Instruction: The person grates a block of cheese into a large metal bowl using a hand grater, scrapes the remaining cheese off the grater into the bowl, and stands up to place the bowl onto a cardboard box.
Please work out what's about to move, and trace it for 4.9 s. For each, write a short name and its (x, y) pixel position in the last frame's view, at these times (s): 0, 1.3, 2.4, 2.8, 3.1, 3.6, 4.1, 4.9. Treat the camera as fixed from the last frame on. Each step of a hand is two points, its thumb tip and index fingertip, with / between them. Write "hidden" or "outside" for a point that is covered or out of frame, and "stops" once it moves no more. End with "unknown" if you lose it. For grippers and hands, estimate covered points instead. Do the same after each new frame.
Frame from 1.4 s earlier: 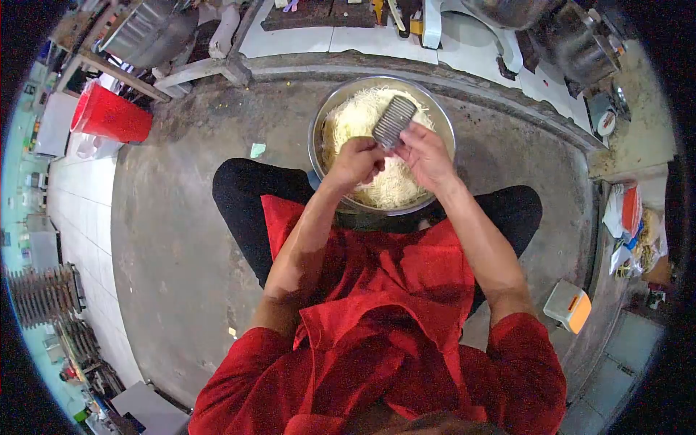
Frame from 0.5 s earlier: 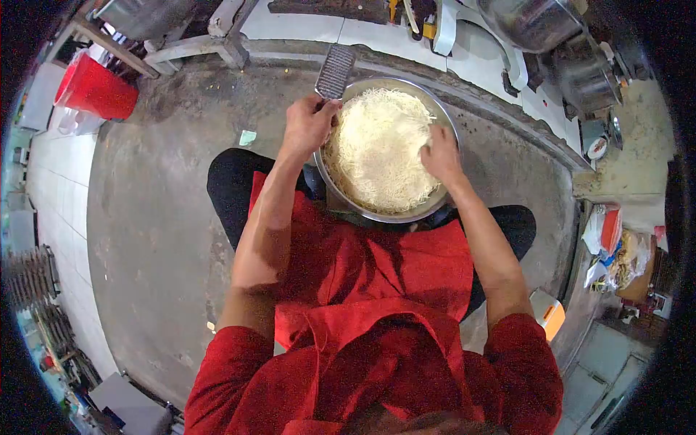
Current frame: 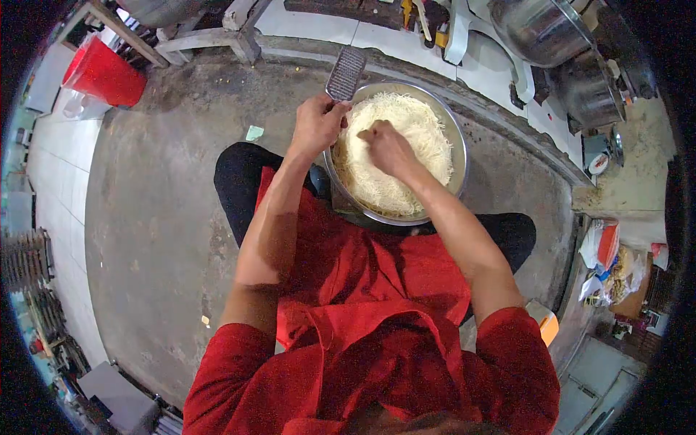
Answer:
metal hand grater: (346, 74) (386, 144) (399, 164) (395, 132) (386, 154) (402, 119) (422, 133) (410, 161)
left hand: (346, 105)/(342, 117) (363, 153)/(358, 152) (371, 165)/(363, 165) (373, 146)/(356, 145) (381, 155)/(368, 153) (379, 139)/(369, 143) (431, 182)/(444, 156) (409, 146)/(411, 144)
right hand: (373, 146)/(363, 137) (417, 171)/(417, 138) (416, 169)/(414, 164) (501, 139)/(550, 112) (390, 176)/(402, 133) (434, 159)/(458, 142) (420, 168)/(410, 166) (416, 192)/(404, 199)

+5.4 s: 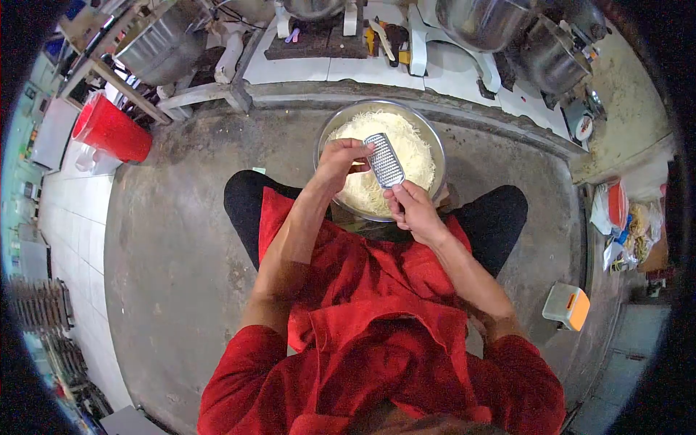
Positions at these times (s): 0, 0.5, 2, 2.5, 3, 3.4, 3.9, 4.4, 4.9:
metal hand grater: (384, 161) (422, 122) (398, 101) (526, 149) (576, 330) (570, 315) (593, 240) (569, 241) (274, 220)
left hand: (372, 146)/(368, 152) (365, 126)/(357, 124) (208, 144)/(211, 144) (229, 266)/(233, 267) (472, 166)/(451, 198) (334, 256)/(331, 249) (396, 412)/(386, 401) outside outside
right hand: (396, 186)/(387, 196) (434, 153)/(436, 157) (405, 121)/(419, 132) (549, 193)/(542, 207) (569, 354)/(565, 359) (574, 339)/(570, 346) (602, 260)/(601, 265) (582, 244)/(580, 238) (295, 231)/(307, 223)

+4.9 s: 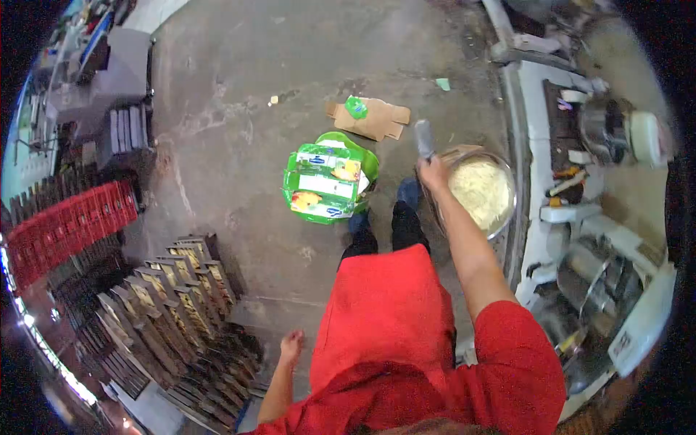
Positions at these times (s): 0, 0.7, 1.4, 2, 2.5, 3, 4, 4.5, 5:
metal hand grater: (424, 138) (366, 188) (309, 237) (380, 164) (419, 289) (434, 356) (520, 397) (522, 351) (533, 370)
flattened green cheese carton with brown inside: (369, 117) (367, 117) (340, 174) (337, 184) stops
left hand: (302, 331)/(303, 331) (341, 331)/(343, 330) (319, 316)/(322, 315) (298, 317)/(301, 315) (283, 315)/(284, 307) (375, 332)/(375, 323) (486, 357)/(482, 354) (457, 390)/(450, 388) (442, 399)/(440, 395)
right hand: (422, 158)/(427, 161) (397, 109)/(405, 111) (321, 224)/(320, 222) (364, 178)/(370, 180) (412, 301)/(410, 303) (426, 361)/(424, 360) (514, 401)/(512, 399) (517, 356)/(514, 356) (523, 381)/(523, 381)

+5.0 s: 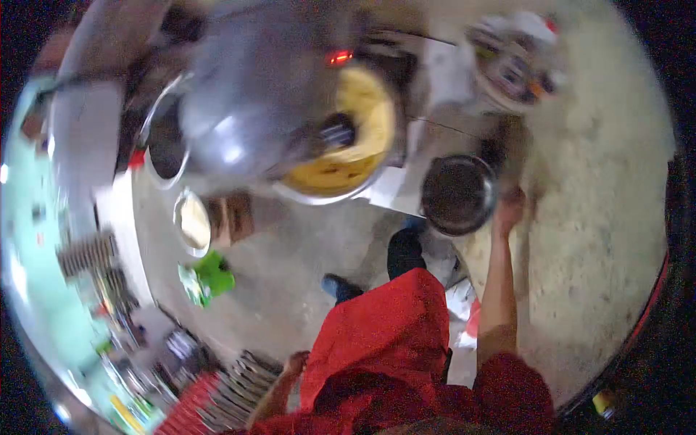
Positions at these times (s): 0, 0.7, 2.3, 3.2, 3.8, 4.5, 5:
large metal bowl of grated cheese: (193, 223) (193, 223) (196, 226) (289, 286) (385, 329) (389, 346) (389, 346)
brown cardboard box: (228, 219) (228, 219) (203, 237) (270, 271) (374, 285) (378, 309) (378, 309)
left hand: (304, 354)/(310, 351) (294, 384)/(298, 381) (202, 232)/(202, 225) (269, 260)/(274, 258) (365, 284)/(373, 276) (270, 324)/(267, 322) (214, 338)/(220, 336)
right hand: (505, 188)/(513, 185) (287, 309)/(288, 301) (212, 236)/(221, 234) (305, 310)/(306, 310) (370, 345)/(371, 342) (313, 354)/(315, 351) (289, 380)/(300, 375)

